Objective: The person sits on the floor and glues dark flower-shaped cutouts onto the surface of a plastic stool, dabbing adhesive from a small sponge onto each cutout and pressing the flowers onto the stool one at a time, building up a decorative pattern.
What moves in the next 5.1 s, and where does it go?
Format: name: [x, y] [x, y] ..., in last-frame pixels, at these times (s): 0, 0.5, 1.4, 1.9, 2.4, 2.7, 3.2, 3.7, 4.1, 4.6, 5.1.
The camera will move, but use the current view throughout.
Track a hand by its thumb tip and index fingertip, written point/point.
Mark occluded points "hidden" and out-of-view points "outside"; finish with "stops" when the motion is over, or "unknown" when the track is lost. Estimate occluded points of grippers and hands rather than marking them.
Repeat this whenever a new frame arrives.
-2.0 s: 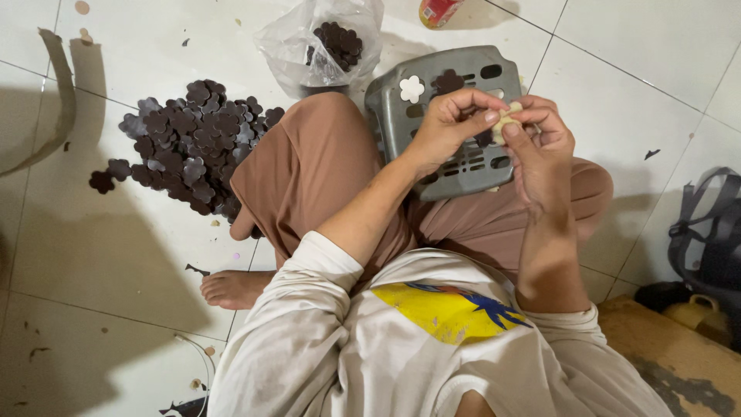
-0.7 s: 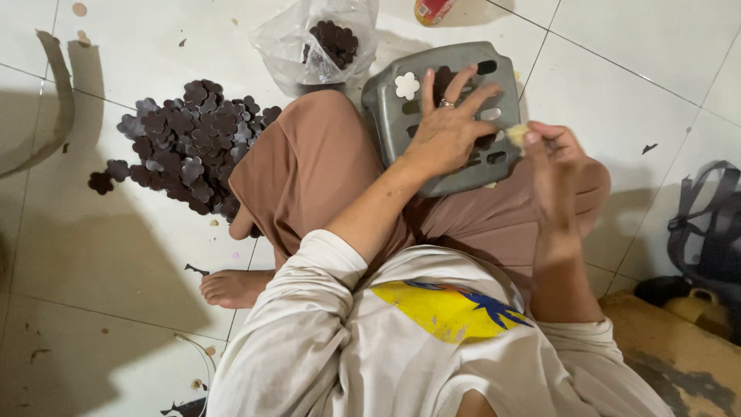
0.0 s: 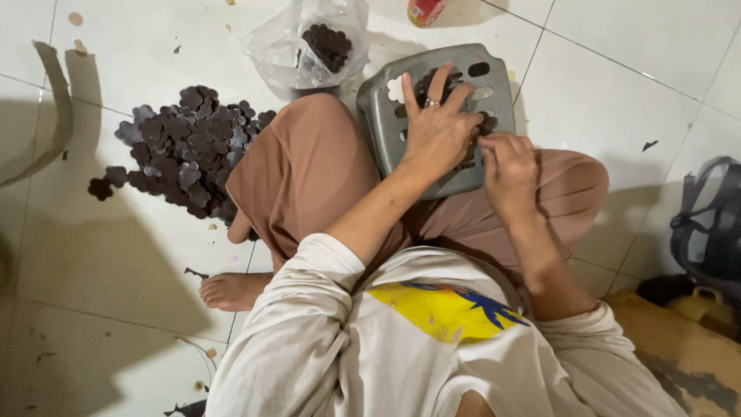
small yellow sponge: hidden hidden [478, 119] [497, 115] [521, 131] [520, 128] [520, 124] [519, 118] [493, 128] [497, 136] [456, 103]
dark brown flower cutout: [486, 123] [484, 123] [478, 127] [485, 126] [484, 122] [482, 122] [397, 70] hidden hidden hidden hidden
left hand: [468, 130]/[476, 126] [469, 129]/[474, 126] [469, 123]/[467, 122] [469, 126]/[466, 125] [473, 126]/[478, 112] [478, 124]/[480, 106] [387, 83]/[381, 68] [183, 127]/[157, 111] [437, 119]/[416, 91] [426, 108]/[421, 99] [312, 8]/outside
right hand: [486, 145]/[485, 139] [484, 141]/[484, 136] [486, 123]/[487, 113] [502, 120]/[501, 112] [523, 131]/[523, 124] [509, 185]/[504, 171] [476, 234]/[460, 218] [514, 122]/[514, 101] [498, 135]/[500, 111] [501, 144]/[506, 121] [458, 104]/[468, 83]

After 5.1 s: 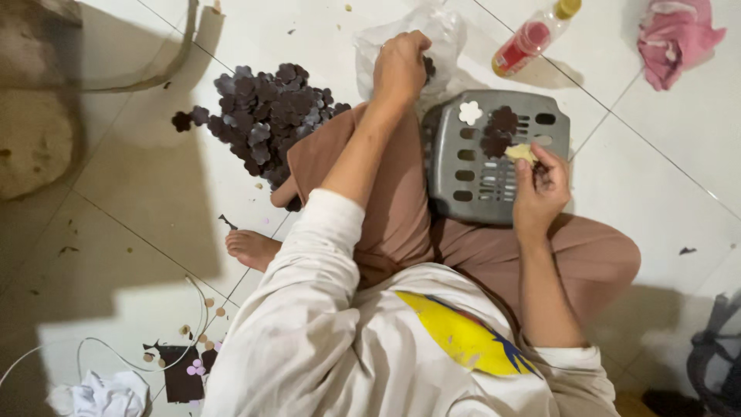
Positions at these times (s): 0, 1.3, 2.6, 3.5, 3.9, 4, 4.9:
small yellow sponge: [521, 153] [521, 154] [559, 157] [520, 188] [505, 204] [509, 208] [514, 183]
dark brown flower cutout: hidden hidden [515, 178] [502, 185] [508, 188] [506, 192] [502, 171]
bunch of dark flower cutouts: hidden [430, 70] [497, 118] stops
left hand: [424, 36]/[435, 28] [426, 47]/[439, 36] [510, 176]/[513, 162] [493, 185]/[492, 183] [495, 183]/[493, 181] [495, 184]/[496, 178] [494, 172]/[493, 166]
right hand: [523, 154]/[537, 139] [521, 156]/[536, 143] [569, 152]/[580, 138] [525, 194]/[527, 183] [508, 212]/[509, 204] [519, 211]/[519, 203] [513, 178]/[515, 167]

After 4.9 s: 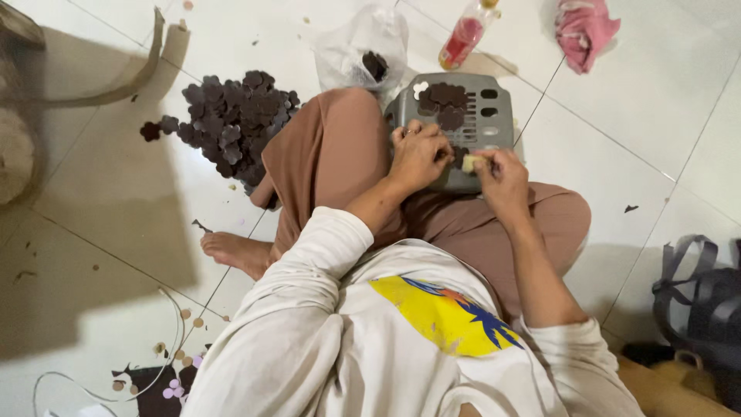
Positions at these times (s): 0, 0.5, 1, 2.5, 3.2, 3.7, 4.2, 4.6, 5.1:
small yellow sponge: [470, 163] [458, 166] hidden [459, 167] [469, 151] [465, 144] [467, 155] [467, 168] [477, 160]
dark brown flower cutout: [459, 156] [461, 154] [448, 155] [449, 168] [459, 169] stops
right hand: [468, 159]/[468, 149] [456, 162]/[455, 155] [452, 146]/[454, 143] [453, 158]/[458, 147] [463, 149]/[465, 137] [456, 132]/[459, 123] [459, 150]/[463, 145] [460, 164]/[460, 152] [475, 154]/[480, 140]

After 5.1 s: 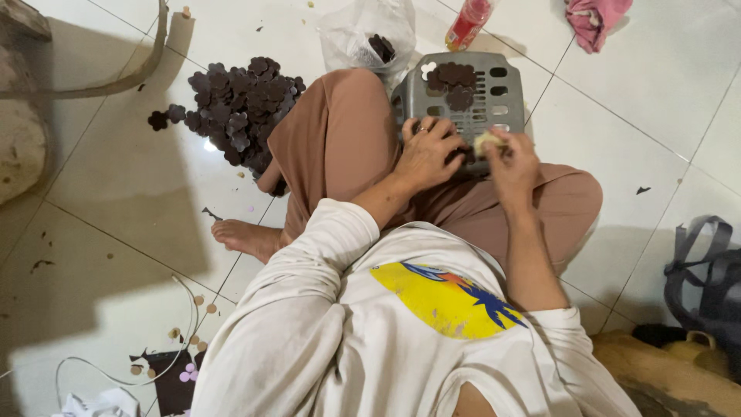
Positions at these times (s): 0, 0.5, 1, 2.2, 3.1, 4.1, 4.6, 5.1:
small yellow sponge: [485, 142] [467, 164] [466, 160] [463, 170] [466, 175] [471, 148] [474, 133] [478, 165]
left hand: [462, 156]/[464, 147] [460, 159]/[461, 149] [454, 164]/[460, 151] [452, 164]/[460, 154] [453, 164]/[461, 152] [460, 163]/[467, 123] [461, 163]/[465, 118] [460, 167]/[465, 149]
right hand: [483, 136]/[488, 122] [458, 165]/[465, 148] [461, 165]/[464, 157] [459, 168]/[463, 165] [460, 169]/[464, 167] [455, 143]/[457, 136] [461, 124]/[464, 118] [474, 163]/[475, 158]

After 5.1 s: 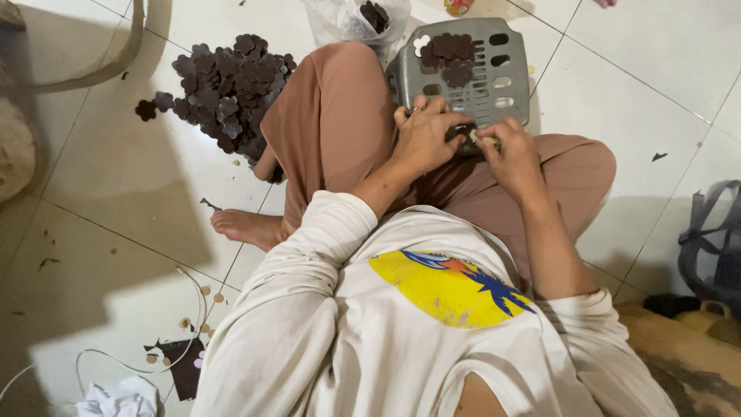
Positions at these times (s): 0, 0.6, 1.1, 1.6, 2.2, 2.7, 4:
small yellow sponge: [483, 139] [499, 135] [497, 133] [498, 139] [471, 115] [491, 135] [478, 115]
dark brown flower cutout: [461, 134] [434, 91] hidden hidden hidden hidden hidden
dark brown flower cutout: hidden hidden hidden [453, 74] [468, 124] stops
left hand: [463, 143]/[469, 123] [433, 87]/[426, 78] [358, 45]/[342, 14] [464, 88]/[459, 55] [471, 132]/[465, 121] [471, 135]/[465, 123] [465, 130]/[465, 123]
right hand: [478, 137]/[479, 132] [497, 126]/[499, 118] [495, 127]/[498, 117] [499, 129]/[502, 119] [472, 108]/[473, 102] [496, 129]/[496, 126] [471, 103]/[471, 97]

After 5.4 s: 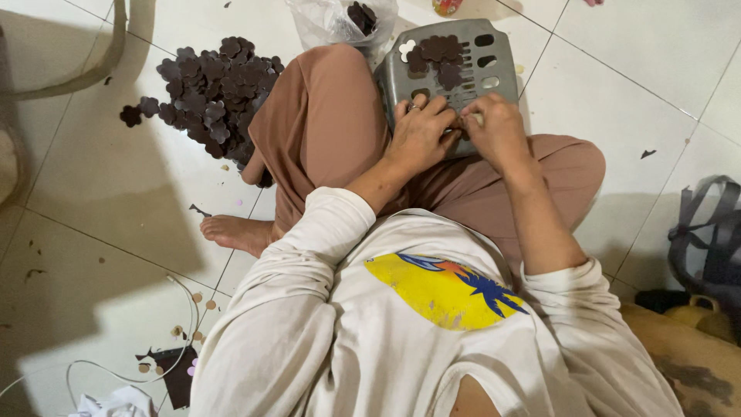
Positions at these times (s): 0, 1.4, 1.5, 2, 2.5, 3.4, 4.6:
small yellow sponge: [475, 118] [472, 118] [466, 118] [501, 121] [467, 132] [465, 138] [463, 119]
right hand: [459, 110]/[460, 105] [467, 107]/[466, 102] [465, 110]/[467, 105] [500, 109]/[503, 97] [468, 128]/[467, 120] [467, 136]/[466, 128] [464, 119]/[464, 106]

